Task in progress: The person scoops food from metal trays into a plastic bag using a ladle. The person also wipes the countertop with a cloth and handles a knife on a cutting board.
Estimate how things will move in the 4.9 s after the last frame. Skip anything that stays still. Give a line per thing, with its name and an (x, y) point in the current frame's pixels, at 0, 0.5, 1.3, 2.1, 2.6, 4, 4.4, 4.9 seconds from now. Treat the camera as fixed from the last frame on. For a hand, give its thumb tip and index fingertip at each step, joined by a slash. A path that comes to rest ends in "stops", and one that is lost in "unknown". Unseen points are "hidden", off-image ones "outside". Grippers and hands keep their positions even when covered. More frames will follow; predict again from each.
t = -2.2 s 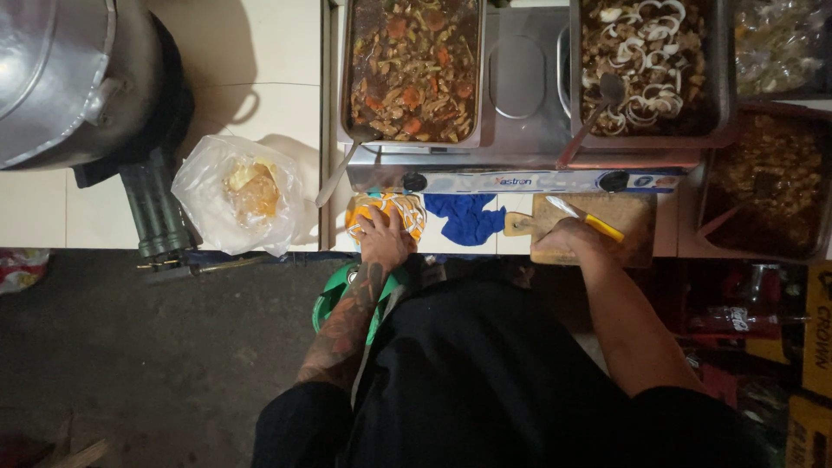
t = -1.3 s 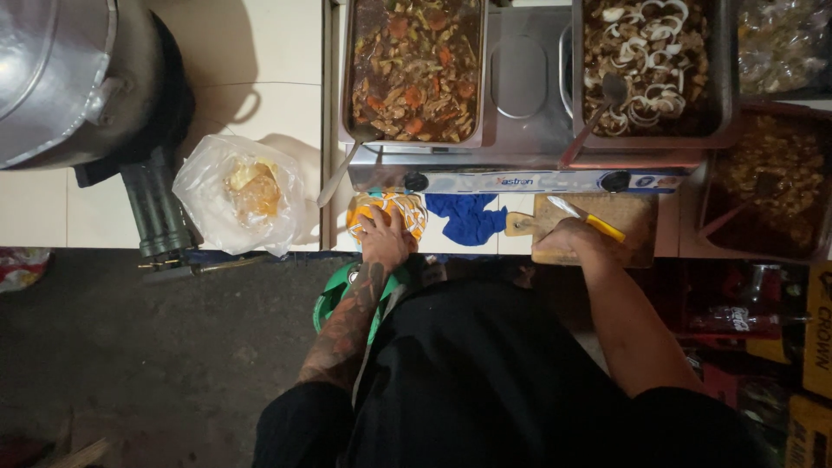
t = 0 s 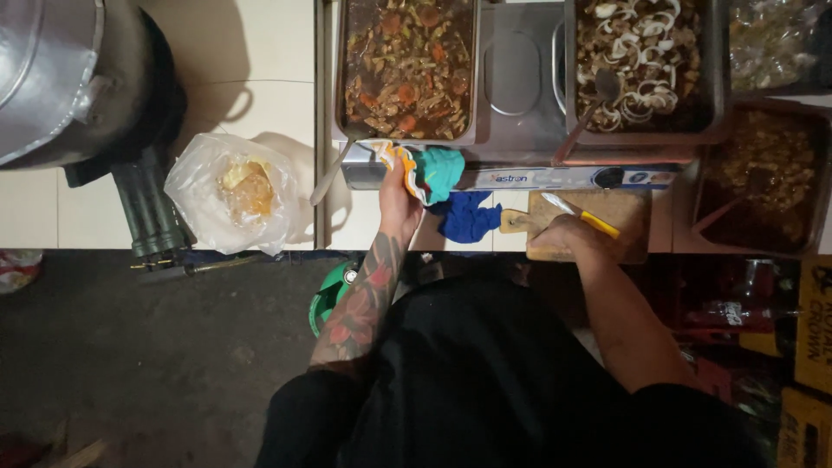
orange and white patterned cloth: (416, 169) (416, 163) (421, 167) (370, 213) (400, 214) stops
left hand: (399, 162)/(407, 156) (399, 146)/(400, 143) (400, 150)/(399, 149) (402, 236)/(381, 214) (407, 226)/(398, 208) (409, 226)/(405, 210) stops

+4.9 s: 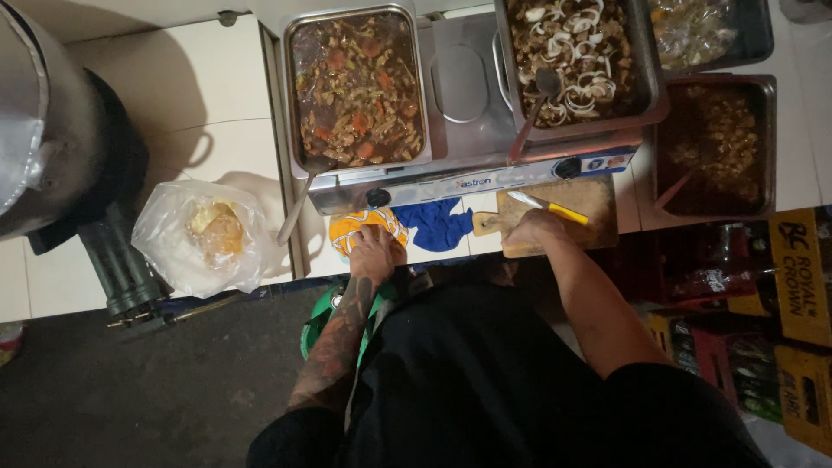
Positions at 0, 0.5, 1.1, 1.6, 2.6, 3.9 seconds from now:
metal ladle: (299, 203) (299, 203) (299, 203) (299, 203) (299, 203) (291, 79)
left hand: (384, 246)/(379, 227) (383, 247)/(379, 227) (389, 242)/(379, 227) (385, 244)/(378, 226) (378, 218)/(371, 199) (276, 124)/(278, 108)

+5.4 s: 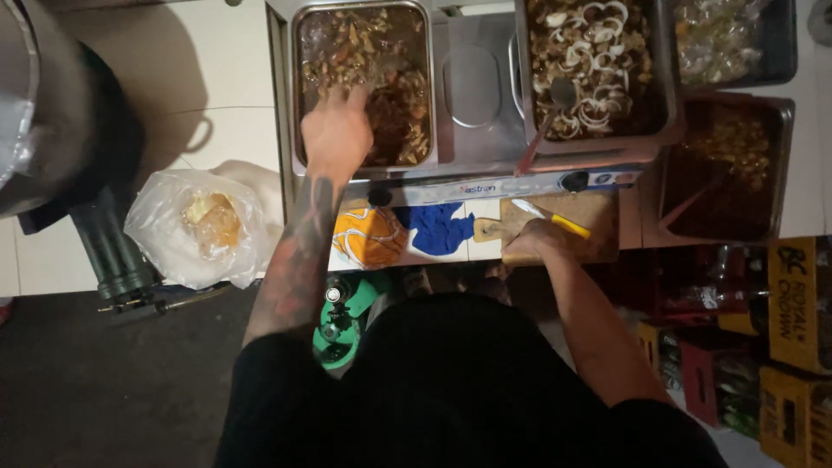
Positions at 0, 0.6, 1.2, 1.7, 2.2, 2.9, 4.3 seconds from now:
metal ladle: (354, 88) (339, 134) (325, 141) (311, 176) (326, 166) stops
metal tray of diced food in brown sauce: (725, 168) (725, 168) (725, 168) (725, 168) (725, 168) (753, 170) (827, 166)
left hand: (356, 117)/(361, 100) (330, 181)/(332, 165) (320, 187)/(322, 173) (321, 195)/(305, 173) (506, 247)/(507, 234) (723, 225)/(720, 209) (678, 224)/(664, 212)
right hand: (504, 255)/(528, 243) (499, 254)/(529, 241) (498, 257)/(529, 244) (488, 254)/(519, 242) (543, 251)/(555, 261) (770, 242)/(767, 254) (771, 272)/(764, 263)

